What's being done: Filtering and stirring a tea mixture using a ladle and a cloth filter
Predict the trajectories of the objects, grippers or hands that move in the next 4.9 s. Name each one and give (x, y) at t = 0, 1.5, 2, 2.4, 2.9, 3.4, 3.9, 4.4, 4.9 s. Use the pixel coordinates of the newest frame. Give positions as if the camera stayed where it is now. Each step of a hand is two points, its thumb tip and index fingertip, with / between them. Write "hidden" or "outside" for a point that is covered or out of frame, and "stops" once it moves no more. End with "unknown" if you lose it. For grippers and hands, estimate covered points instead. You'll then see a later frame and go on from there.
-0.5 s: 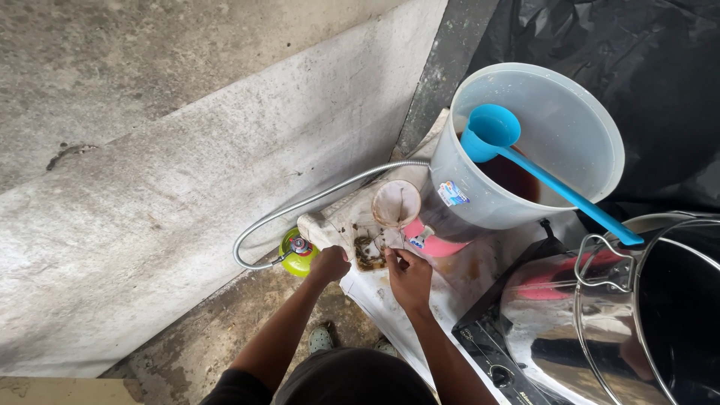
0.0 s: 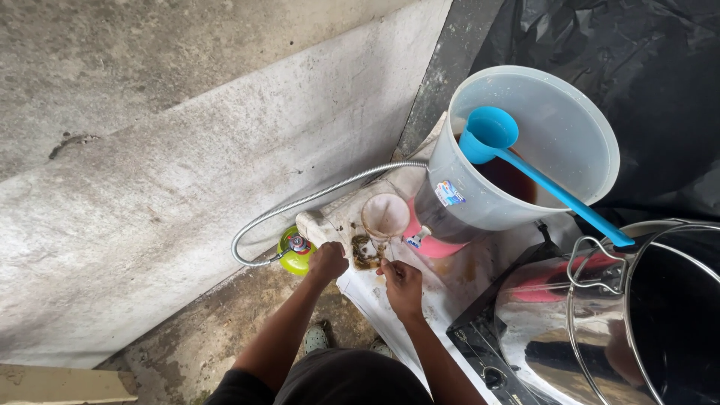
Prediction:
cloth tea filter with wire handle: (385, 217) (362, 233) (362, 234) (356, 223) (358, 219) (358, 218) (366, 235) (363, 239) (361, 242)
left hand: (346, 263)/(345, 257) (376, 272)/(381, 277) (379, 269)/(383, 272) (371, 256)/(374, 261) (371, 257)/(373, 264) (369, 253)/(371, 261) (377, 264)/(382, 266) (371, 269)/(372, 273) (364, 261)/(358, 265)
right hand: (384, 259)/(378, 276) (380, 276)/(379, 297) (374, 277)/(374, 294) (364, 290)/(359, 279) (360, 304)/(356, 283) (360, 313)/(357, 284) (376, 297)/(366, 301) (375, 291)/(363, 296) (373, 302)/(366, 299)

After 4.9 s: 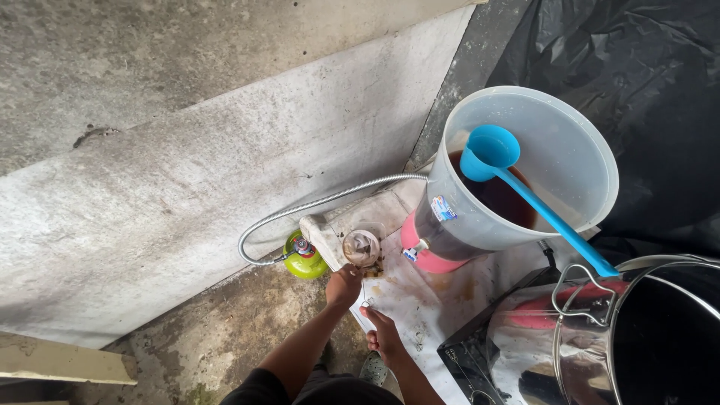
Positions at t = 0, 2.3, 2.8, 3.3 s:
left hand: (362, 268)/(357, 271) (369, 259)/(367, 251) (357, 231)/(355, 221) (358, 179)/(351, 170)

